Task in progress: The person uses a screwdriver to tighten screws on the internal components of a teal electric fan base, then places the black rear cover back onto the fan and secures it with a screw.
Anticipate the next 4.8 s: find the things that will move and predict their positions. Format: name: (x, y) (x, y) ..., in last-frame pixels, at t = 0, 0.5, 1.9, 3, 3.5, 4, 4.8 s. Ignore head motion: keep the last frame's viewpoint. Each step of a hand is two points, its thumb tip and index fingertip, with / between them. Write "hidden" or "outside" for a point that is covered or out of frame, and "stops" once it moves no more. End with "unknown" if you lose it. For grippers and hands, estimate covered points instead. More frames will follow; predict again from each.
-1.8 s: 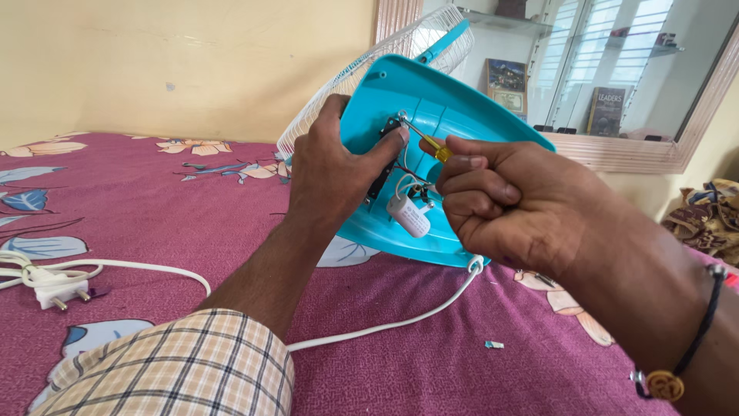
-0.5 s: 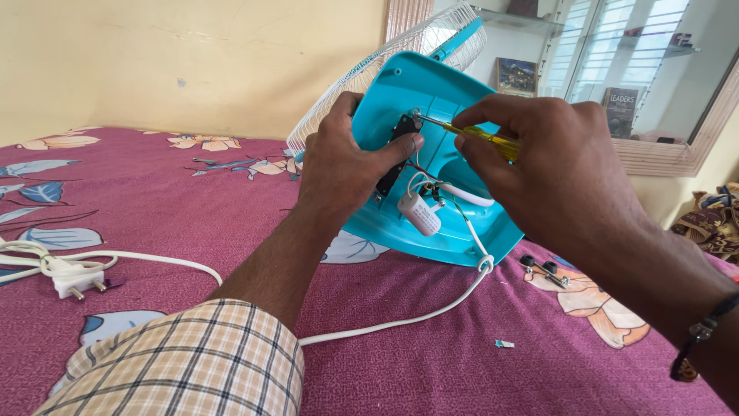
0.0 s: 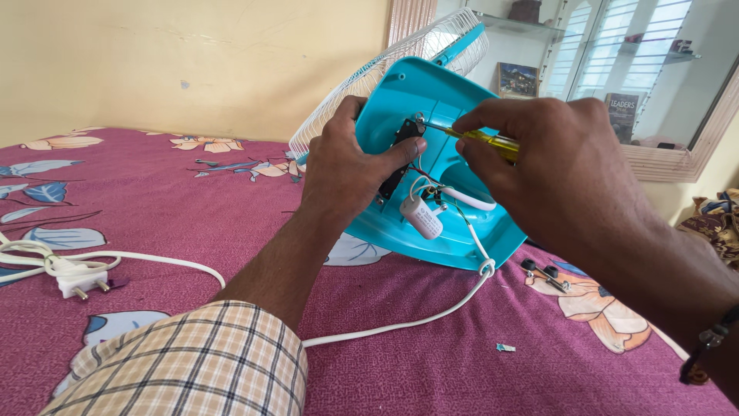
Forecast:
yellow-handled screwdriver: (478, 138) (478, 138) (488, 147) (478, 141) (447, 130) (444, 150) (479, 149)
left hand: (424, 149)/(376, 110) (425, 149)/(378, 111) (418, 134)/(380, 112) stops
right hand: (473, 149)/(471, 139) (463, 137)/(458, 128) (475, 158)/(474, 133) (471, 156)/(465, 140) (456, 137)/(454, 140) (458, 145)/(451, 151) (471, 161)/(465, 135)

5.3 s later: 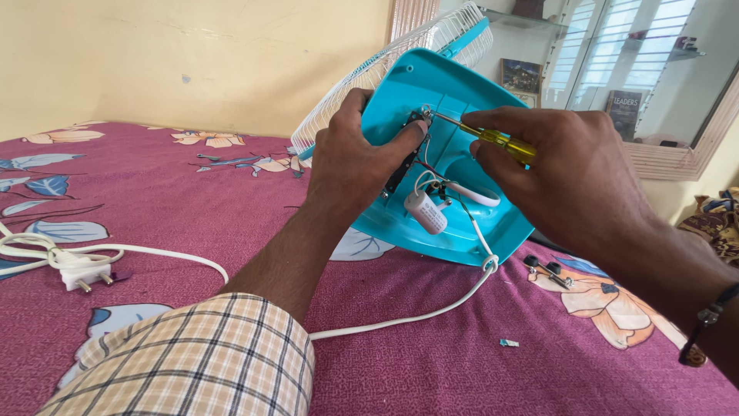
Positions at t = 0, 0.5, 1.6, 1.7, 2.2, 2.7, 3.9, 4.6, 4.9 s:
yellow-handled screwdriver: (490, 136) (487, 138) (457, 143) (457, 146) (491, 172) (496, 140) (474, 136) (455, 142) (470, 159)
right hand: (483, 153)/(475, 128) (474, 150)/(469, 127) (471, 139)/(440, 156) (474, 136)/(441, 149) (493, 151)/(473, 171) (488, 154)/(470, 123) (458, 145)/(449, 126) (454, 117)/(457, 134) (480, 139)/(456, 140)

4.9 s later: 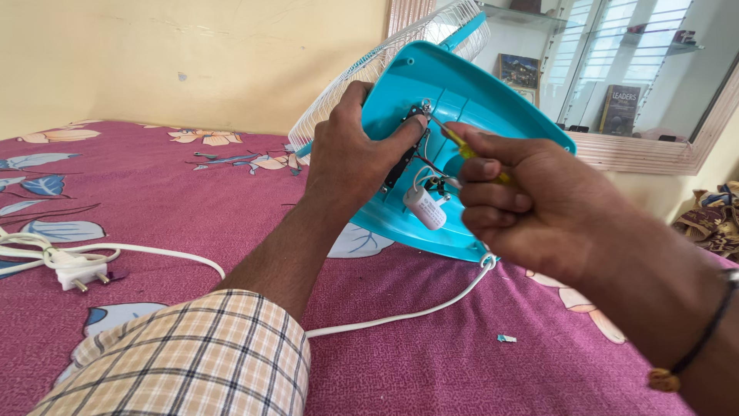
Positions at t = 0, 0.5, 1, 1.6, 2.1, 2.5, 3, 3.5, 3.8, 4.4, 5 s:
teal electric table fan: (446, 141) (444, 141) (444, 139) (442, 142) (451, 145) (458, 139) (459, 144) (459, 141) (462, 142) (460, 141) (456, 143)
yellow-handled screwdriver: (466, 151) (511, 124) (492, 123) (479, 126) (446, 117) (490, 100) (488, 135) (477, 124) (500, 121) (474, 116) (475, 135)
left hand: (422, 122)/(387, 102) (423, 121)/(384, 101) (423, 121)/(386, 103) (421, 121)/(382, 103) (430, 128)/(392, 107) (432, 118)/(398, 102) (443, 123)/(394, 96) (443, 125)/(396, 102) (447, 129)/(390, 99) (442, 129)/(393, 102) (440, 129)/(389, 99)
right hand: (476, 131)/(452, 132) (504, 139)/(513, 113) (478, 138)/(481, 114) (465, 129)/(467, 112) (449, 121)/(455, 126) (500, 107)/(500, 116) (498, 146)/(489, 127) (491, 129)/(480, 117) (488, 118)/(481, 113) (490, 118)/(484, 123) (496, 128)/(498, 137)

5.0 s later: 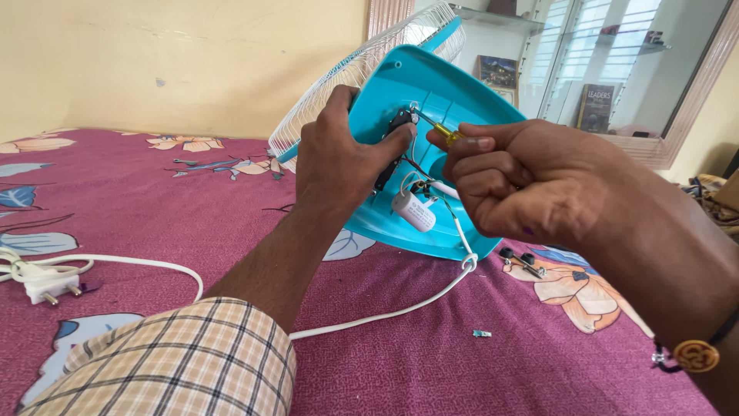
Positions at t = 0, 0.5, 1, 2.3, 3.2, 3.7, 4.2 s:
yellow-handled screwdriver: (449, 136) (481, 131) (475, 129) (441, 138) (479, 192) (442, 222) (434, 222)
left hand: (415, 131)/(366, 102) (412, 131)/(366, 102) (412, 132)/(369, 105) (413, 130)/(367, 110) (400, 130)/(379, 104) (380, 146)/(385, 143) (388, 164)/(382, 140)
right hand: (469, 129)/(471, 138) (469, 143)/(460, 117) (465, 143)/(457, 123) (455, 120)/(426, 138) (480, 171)/(451, 191) (427, 228)/(423, 191) (425, 232)/(430, 219)

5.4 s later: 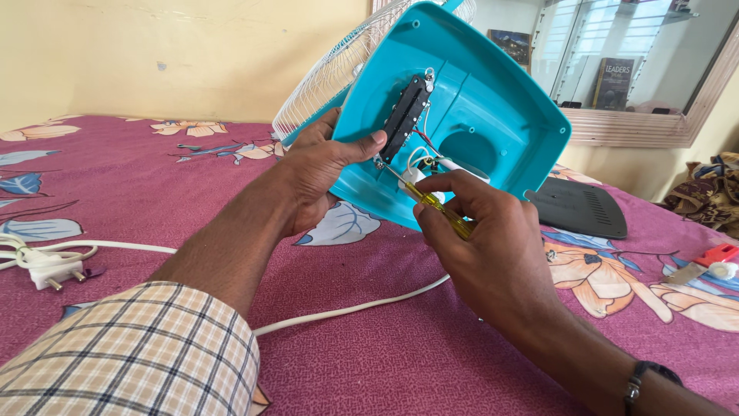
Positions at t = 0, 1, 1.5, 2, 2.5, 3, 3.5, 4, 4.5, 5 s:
yellow-handled screwdriver: (432, 202) (424, 207) (402, 198) (433, 199) (431, 202) (431, 204) (432, 202) (430, 203) (408, 196) (419, 203)
left hand: (385, 138)/(378, 117) (374, 146)/(377, 108) (374, 146)/(375, 111) (370, 123)/(382, 113) (378, 135)/(382, 117) stops
right hand: (424, 209)/(421, 196) (412, 214)/(410, 201) (418, 195)/(423, 210) (431, 211)/(421, 197) (425, 215)/(416, 184) (426, 217)/(417, 186) (421, 212)/(419, 183) (425, 209)/(412, 183) (411, 199)/(412, 194) (435, 195)/(401, 197)

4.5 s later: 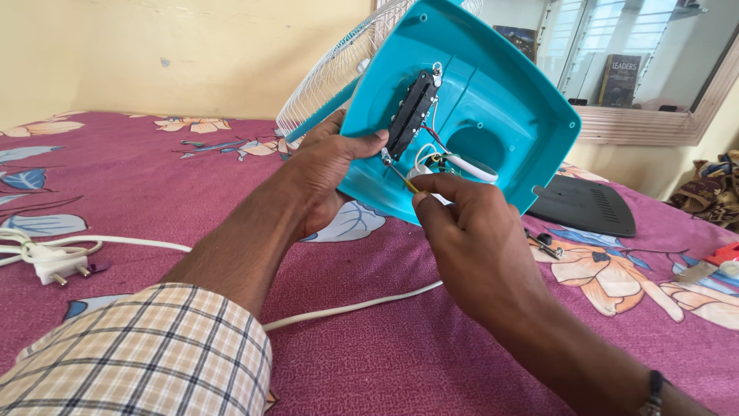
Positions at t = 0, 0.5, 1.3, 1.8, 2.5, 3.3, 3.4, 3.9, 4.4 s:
yellow-handled screwdriver: (416, 191) (427, 198) (444, 192) (438, 193) (431, 194) (440, 202) (444, 205) (441, 195) (437, 193)
right hand: (419, 194)/(419, 189) (443, 190)/(408, 192) (437, 203)/(430, 180) (430, 203)/(421, 178) (419, 197)/(414, 181) (450, 192)/(437, 198) (445, 190)/(435, 197) (433, 205)/(425, 179) (427, 202)/(417, 178)

